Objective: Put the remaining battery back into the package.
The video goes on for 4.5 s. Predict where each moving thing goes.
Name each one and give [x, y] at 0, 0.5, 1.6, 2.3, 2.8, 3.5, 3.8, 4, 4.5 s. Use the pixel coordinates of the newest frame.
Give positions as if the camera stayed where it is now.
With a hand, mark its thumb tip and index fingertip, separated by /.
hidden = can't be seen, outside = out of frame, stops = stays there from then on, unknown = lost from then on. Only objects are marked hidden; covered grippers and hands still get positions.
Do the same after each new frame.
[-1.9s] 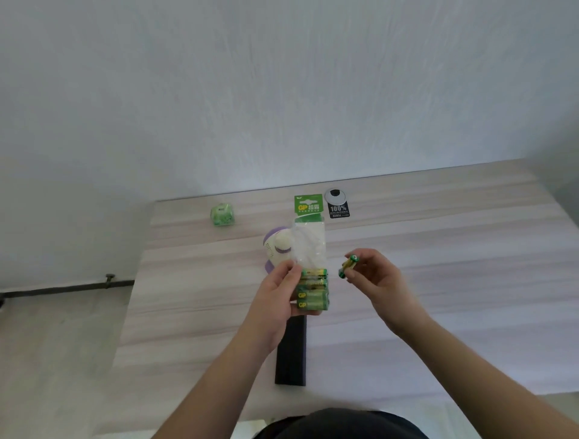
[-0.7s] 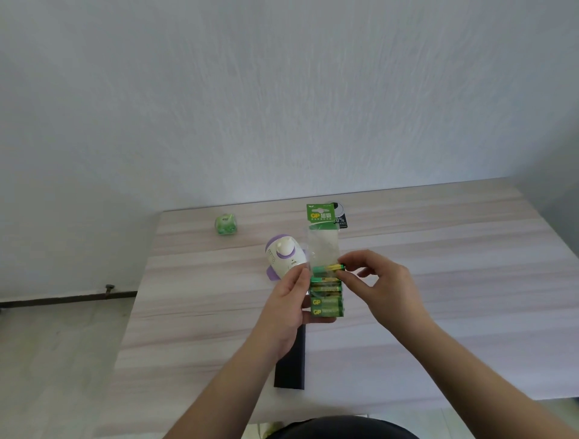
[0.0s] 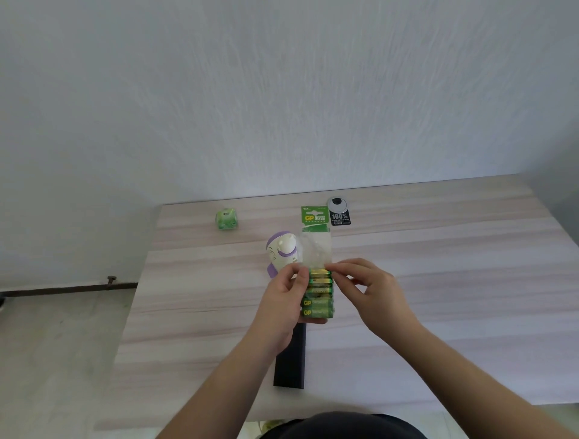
green and gold battery: [318, 272] [304, 269] [269, 281] [286, 284] [329, 275] [339, 268] [339, 269] [339, 273] [332, 278]
green and gold battery: hidden hidden [312, 301] [326, 304] [368, 269] [377, 261] [367, 260] [359, 262] [330, 269]
green GP battery package: [317, 262] [301, 260] [267, 272] [283, 274] [326, 265] [338, 260] [338, 259] [339, 263] [330, 266]
left hand: [306, 266]/[315, 272] [294, 265]/[300, 269] [259, 279]/[265, 284] [275, 282]/[282, 287] [319, 272]/[323, 277] [319, 263]/[337, 268] [321, 266]/[337, 267] [321, 269]/[336, 269] [314, 272]/[329, 271]
right hand: [335, 273]/[325, 267] [352, 260]/[341, 258] [305, 312]/[316, 290] [328, 304]/[332, 303] [375, 272]/[369, 266] [380, 260]/[377, 256] [377, 265]/[364, 252] [366, 267]/[365, 259] [347, 268]/[340, 263]

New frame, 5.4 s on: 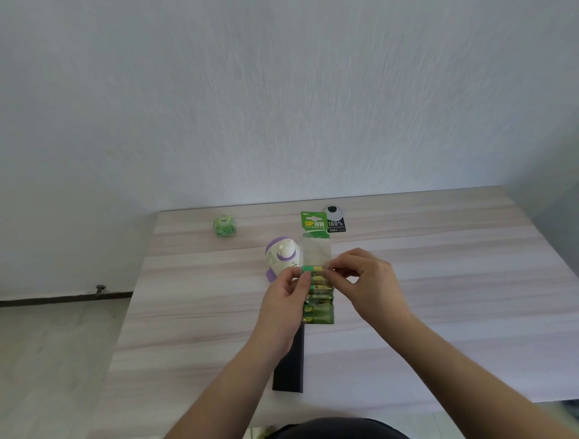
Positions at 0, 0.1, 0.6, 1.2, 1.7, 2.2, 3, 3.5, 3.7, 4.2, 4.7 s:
green and gold battery: [315, 269] [313, 267] [313, 263] [309, 264] [303, 264] [280, 257] [259, 262] [253, 263] [250, 262] [257, 257] [301, 272]
green GP battery package: [317, 268] [316, 268] [313, 263] [307, 262] [302, 263] [275, 256] [259, 260] [255, 259] [252, 259] [258, 257] [303, 273]
left hand: [308, 271]/[314, 274] [306, 269]/[313, 272] [304, 262]/[310, 263] [300, 261]/[307, 259] [297, 265]/[304, 266] [274, 258]/[277, 259] [256, 264]/[262, 264] [248, 264]/[253, 258] [245, 262]/[251, 258] [244, 255]/[256, 252] [236, 275]/[249, 271]
right hand: [325, 272]/[325, 269] [325, 272]/[323, 269] [337, 264]/[326, 257] [313, 271]/[318, 256] [317, 265]/[320, 255] [290, 275]/[291, 257] [263, 258]/[273, 259] [258, 262]/[251, 263] [255, 259]/[249, 262] [262, 253]/[256, 262] [311, 267]/[302, 278]

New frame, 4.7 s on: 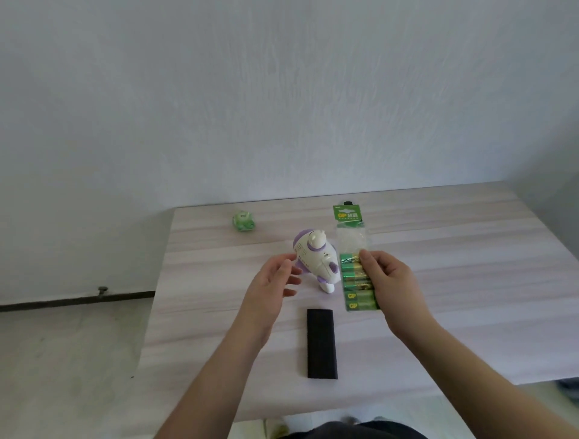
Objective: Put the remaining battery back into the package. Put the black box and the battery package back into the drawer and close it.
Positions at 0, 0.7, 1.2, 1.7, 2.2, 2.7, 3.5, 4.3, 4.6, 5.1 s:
green and gold battery: [352, 256] [407, 301] [408, 306] [387, 306] [300, 357] outside hidden hidden hidden hidden
green GP battery package: [355, 257] [409, 301] [411, 306] [390, 305] [304, 356] outside hidden hidden hidden hidden
flat black box: [321, 343] [324, 342] [320, 348] [323, 354] outside outside hidden hidden hidden hidden
left hand: [285, 262]/[297, 258] [333, 340]/[314, 329] [338, 356]/[312, 348] [337, 346]/[318, 341] outside unknown
right hand: [363, 251]/[353, 262] [417, 296]/[410, 307] [417, 300]/[412, 312] [396, 297]/[389, 311] [307, 342]/[306, 363] outside unknown

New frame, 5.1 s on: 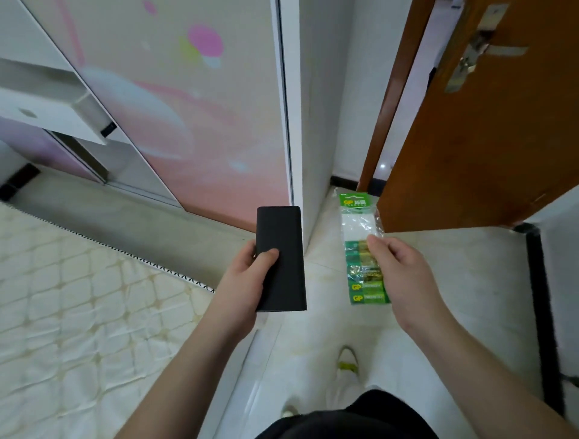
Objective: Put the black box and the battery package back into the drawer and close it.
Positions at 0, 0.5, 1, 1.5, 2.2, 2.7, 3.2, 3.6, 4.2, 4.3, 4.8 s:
green and gold battery: [358, 245] [318, 173] [200, 143] [156, 109] [87, 68] [2, 45] outside outside outside outside [21, 23]
green GP battery package: [362, 247] [321, 177] [206, 147] [162, 114] [93, 75] [14, 52] outside outside outside outside [26, 27]
flat black box: [280, 259] [261, 202] [147, 182] [111, 143] [60, 87] outside outside outside outside outside outside
left hand: [276, 251]/[284, 244] [254, 199]/[259, 193] [142, 181]/[148, 179] [107, 147]/[110, 145] [54, 90]/[61, 94] outside outside outside outside outside outside
right hand: [368, 236]/[363, 256] [324, 162]/[321, 178] [203, 132]/[212, 148] [154, 98]/[172, 113] [86, 59]/[97, 76] [1, 37]/[12, 52] outside outside outside outside [25, 19]/[23, 27]

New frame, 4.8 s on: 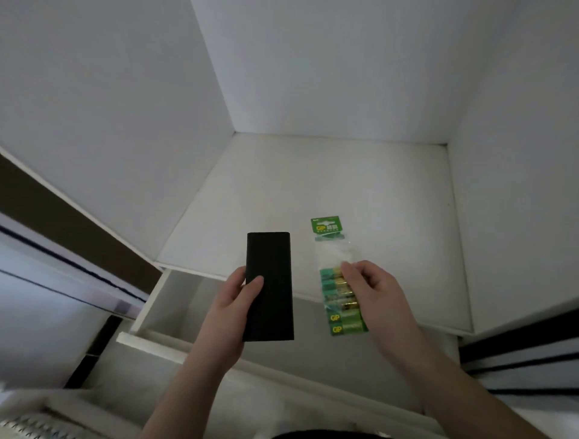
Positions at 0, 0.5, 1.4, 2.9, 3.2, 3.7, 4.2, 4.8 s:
green and gold battery: [333, 272] [302, 290] hidden hidden hidden hidden hidden hidden
green GP battery package: [337, 275] [290, 290] [304, 341] [313, 334] [299, 318] stops
flat black box: [269, 286] [231, 291] [240, 316] [261, 324] [250, 308] stops
white drawer: [303, 339] [303, 339] [303, 339] [303, 339] [303, 339] [284, 341] [284, 323] [287, 310]
left hand: [261, 276]/[269, 266] [245, 286]/[254, 281] [253, 313]/[256, 315] [266, 323]/[254, 316] [256, 332]/[254, 328] [234, 378]/[243, 355] [230, 365]/[221, 365] [231, 332]/[240, 318]
right hand: [343, 263]/[342, 284] [311, 285]/[308, 303] [319, 330]/[317, 345] [332, 342]/[336, 353] [319, 350]/[319, 351] [289, 394]/[302, 373] [294, 370]/[299, 376] [302, 348]/[311, 340]

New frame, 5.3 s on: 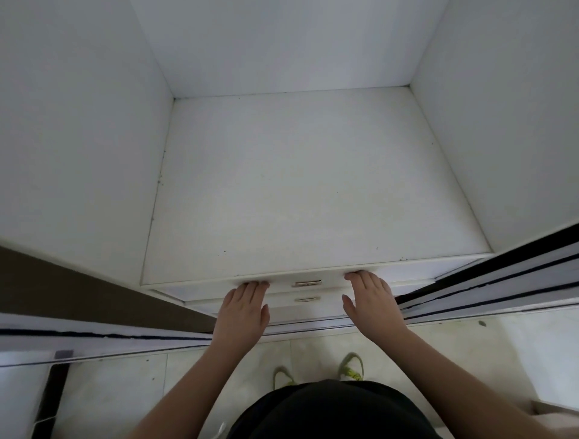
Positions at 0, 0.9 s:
left hand: [265, 307]/[264, 289] [249, 320]/[241, 295]
right hand: [345, 300]/[348, 280] [320, 303]/[321, 287]

